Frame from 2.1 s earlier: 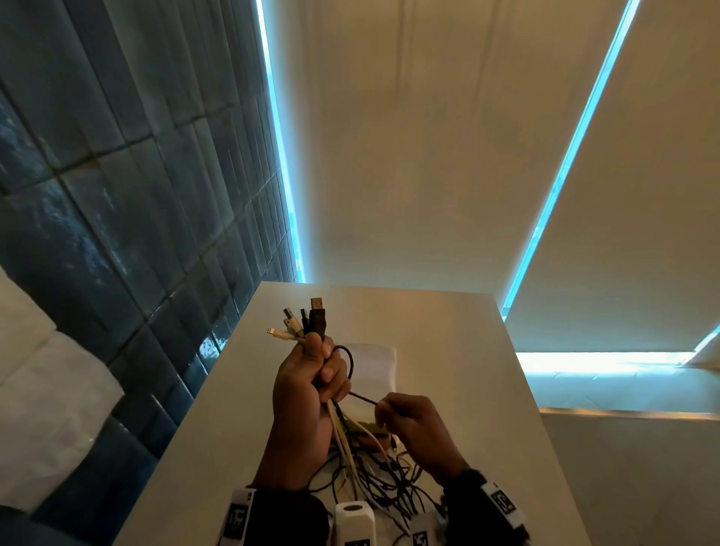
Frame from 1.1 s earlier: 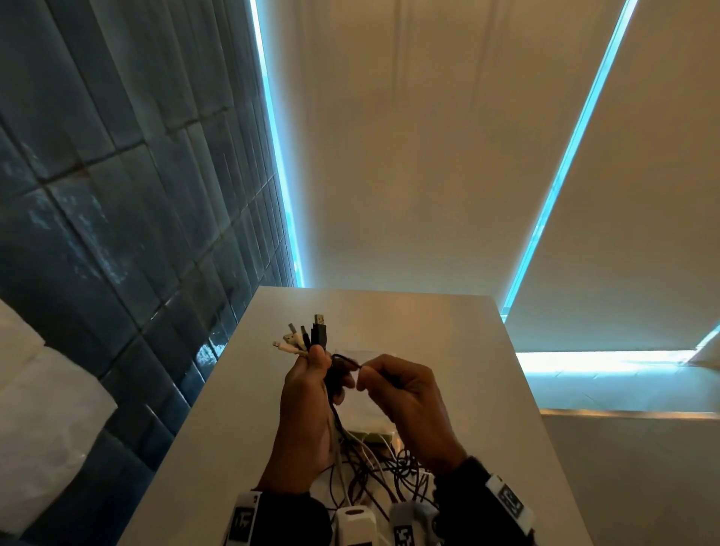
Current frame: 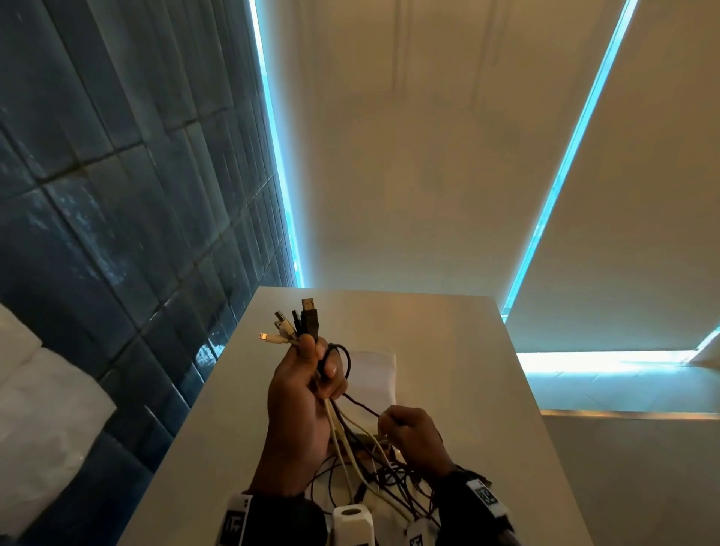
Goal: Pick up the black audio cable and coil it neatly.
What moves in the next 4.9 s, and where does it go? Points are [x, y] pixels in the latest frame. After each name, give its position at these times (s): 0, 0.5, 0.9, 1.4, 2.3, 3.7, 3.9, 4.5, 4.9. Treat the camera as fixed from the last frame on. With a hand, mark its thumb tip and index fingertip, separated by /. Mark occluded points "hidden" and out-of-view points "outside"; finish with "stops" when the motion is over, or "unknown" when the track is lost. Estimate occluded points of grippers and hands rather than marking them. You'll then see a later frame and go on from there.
bundle of black and white cables: [327, 401] [329, 404] [329, 398] [328, 406] [326, 416] [321, 405] [326, 409] [322, 405] [325, 411]
black audio cable: [345, 362] [355, 351] [340, 356] [349, 361] [338, 353] [336, 359] [343, 353] [342, 358] [346, 360]
right hand: [386, 424]/[383, 437] [381, 357]/[376, 372] [354, 398]/[355, 416] [366, 407]/[368, 427] [371, 358]/[364, 373] [377, 396]/[373, 410] [375, 358]/[371, 371] [356, 396]/[357, 418] [372, 410]/[371, 429]

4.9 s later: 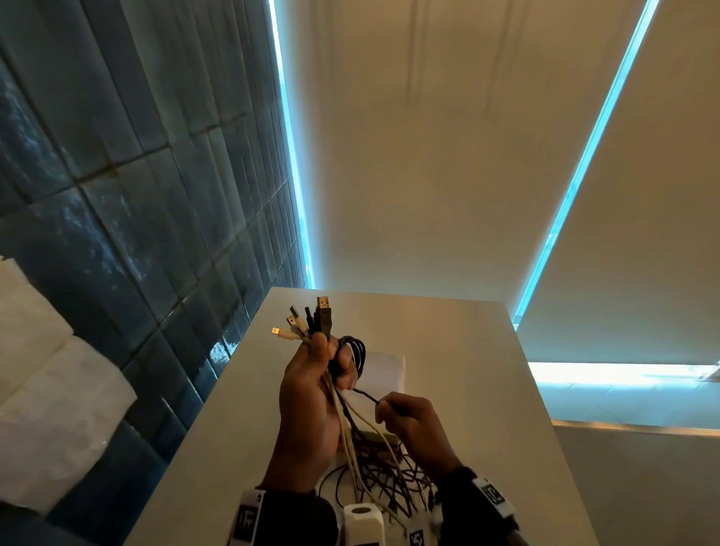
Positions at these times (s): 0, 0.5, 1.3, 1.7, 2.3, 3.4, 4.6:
black audio cable: [358, 356] [345, 355] [354, 351] [353, 354] [345, 366] [357, 350] [361, 350]
left hand: [322, 333]/[337, 359] [312, 333]/[327, 357] [309, 331]/[324, 349] [314, 332]/[325, 357] [319, 340]/[330, 361] [320, 327]/[331, 350] [325, 325]/[337, 343]
right hand: [381, 406]/[380, 425] [400, 411]/[397, 427] [371, 392]/[372, 411] [376, 403]/[376, 420] [386, 364]/[382, 383] [382, 404]/[382, 419] [379, 389]/[379, 417]

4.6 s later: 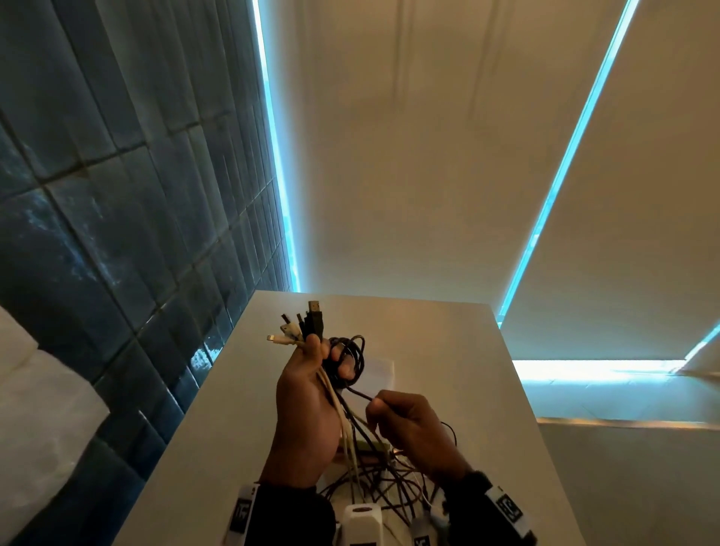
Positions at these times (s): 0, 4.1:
bundle of black and white cables: [336, 402] [372, 401]
black audio cable: [353, 360] [477, 429]
left hand: [315, 335]/[328, 354] [333, 318]/[358, 334]

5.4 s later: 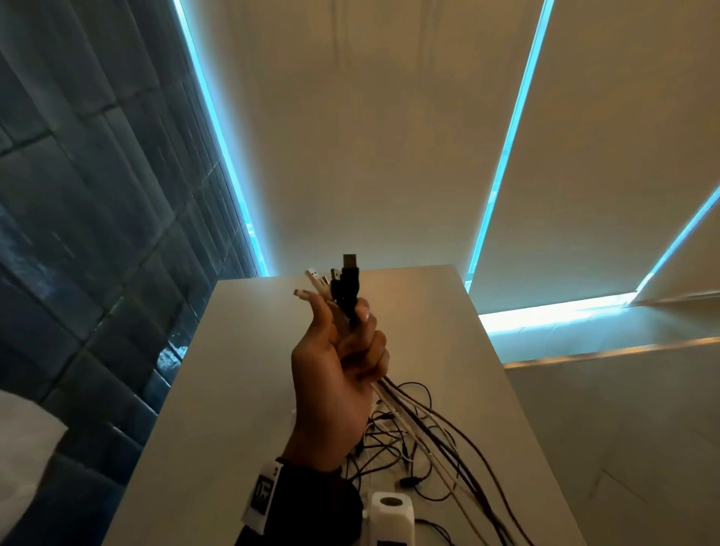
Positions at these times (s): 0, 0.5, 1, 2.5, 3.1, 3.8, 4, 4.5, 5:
bundle of black and white cables: [382, 387] [386, 384] [359, 406] [350, 391] [332, 385] [313, 396] [314, 399] [316, 390] [310, 396]
black audio cable: [456, 430] [440, 415] [418, 449] [365, 356] [350, 369] [346, 377] [334, 339] [324, 343] [324, 347]
right hand: [714, 324]/[645, 354] [488, 433]/[497, 485] [459, 497]/[475, 503] [362, 336]/[360, 342] [357, 371]/[360, 393] [375, 377]/[373, 394] [361, 339]/[358, 355] [337, 377]/[339, 397] [355, 389]/[357, 406]

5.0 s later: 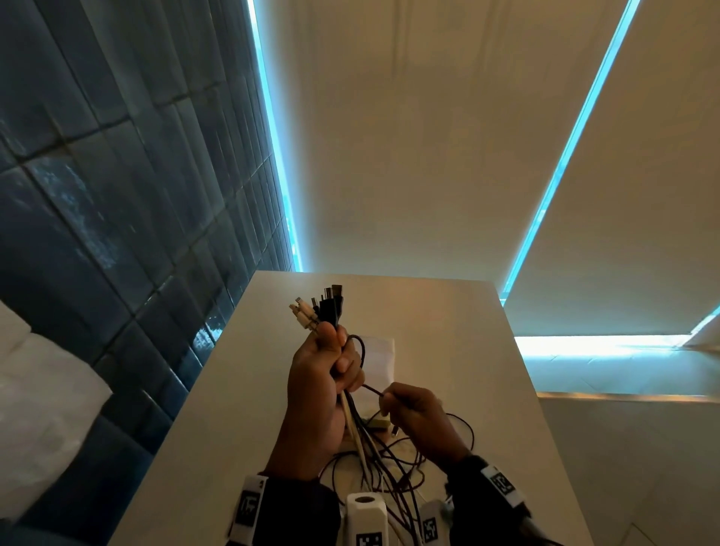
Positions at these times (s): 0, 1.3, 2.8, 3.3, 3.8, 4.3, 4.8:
bundle of black and white cables: [348, 400] [345, 393] [326, 396] [325, 394] [317, 396] [320, 398] [324, 393]
black audio cable: [361, 351] [356, 352] [326, 350] [347, 349] [339, 350] stops
left hand: [332, 321]/[346, 344] [319, 320]/[337, 338] [300, 322]/[324, 333] [302, 322]/[317, 343] [295, 322]/[311, 345] stops
right hand: [385, 397]/[385, 415] [366, 383]/[366, 404] [338, 369]/[337, 391] [363, 394]/[365, 415] [370, 404]/[373, 423] [363, 340]/[357, 355] [348, 374]/[346, 394]

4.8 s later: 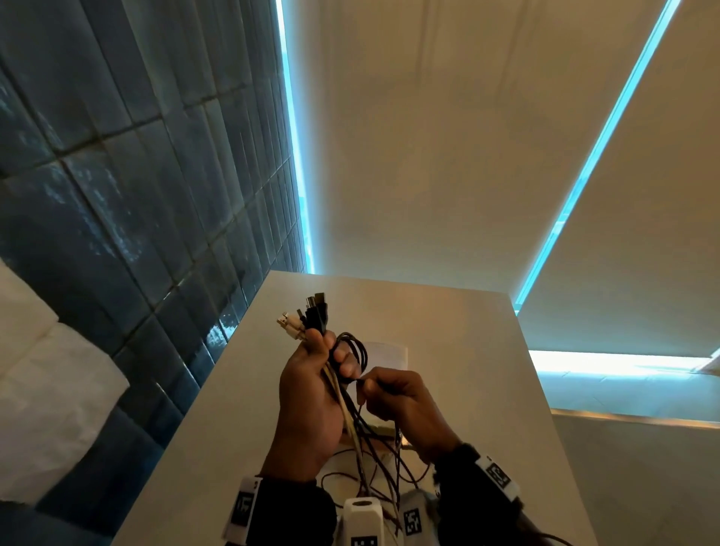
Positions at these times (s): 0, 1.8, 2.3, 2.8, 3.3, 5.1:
bundle of black and white cables: [342, 399] hidden hidden hidden [397, 406] [415, 414]
black audio cable: [357, 351] hidden hidden hidden [454, 392] [464, 456]

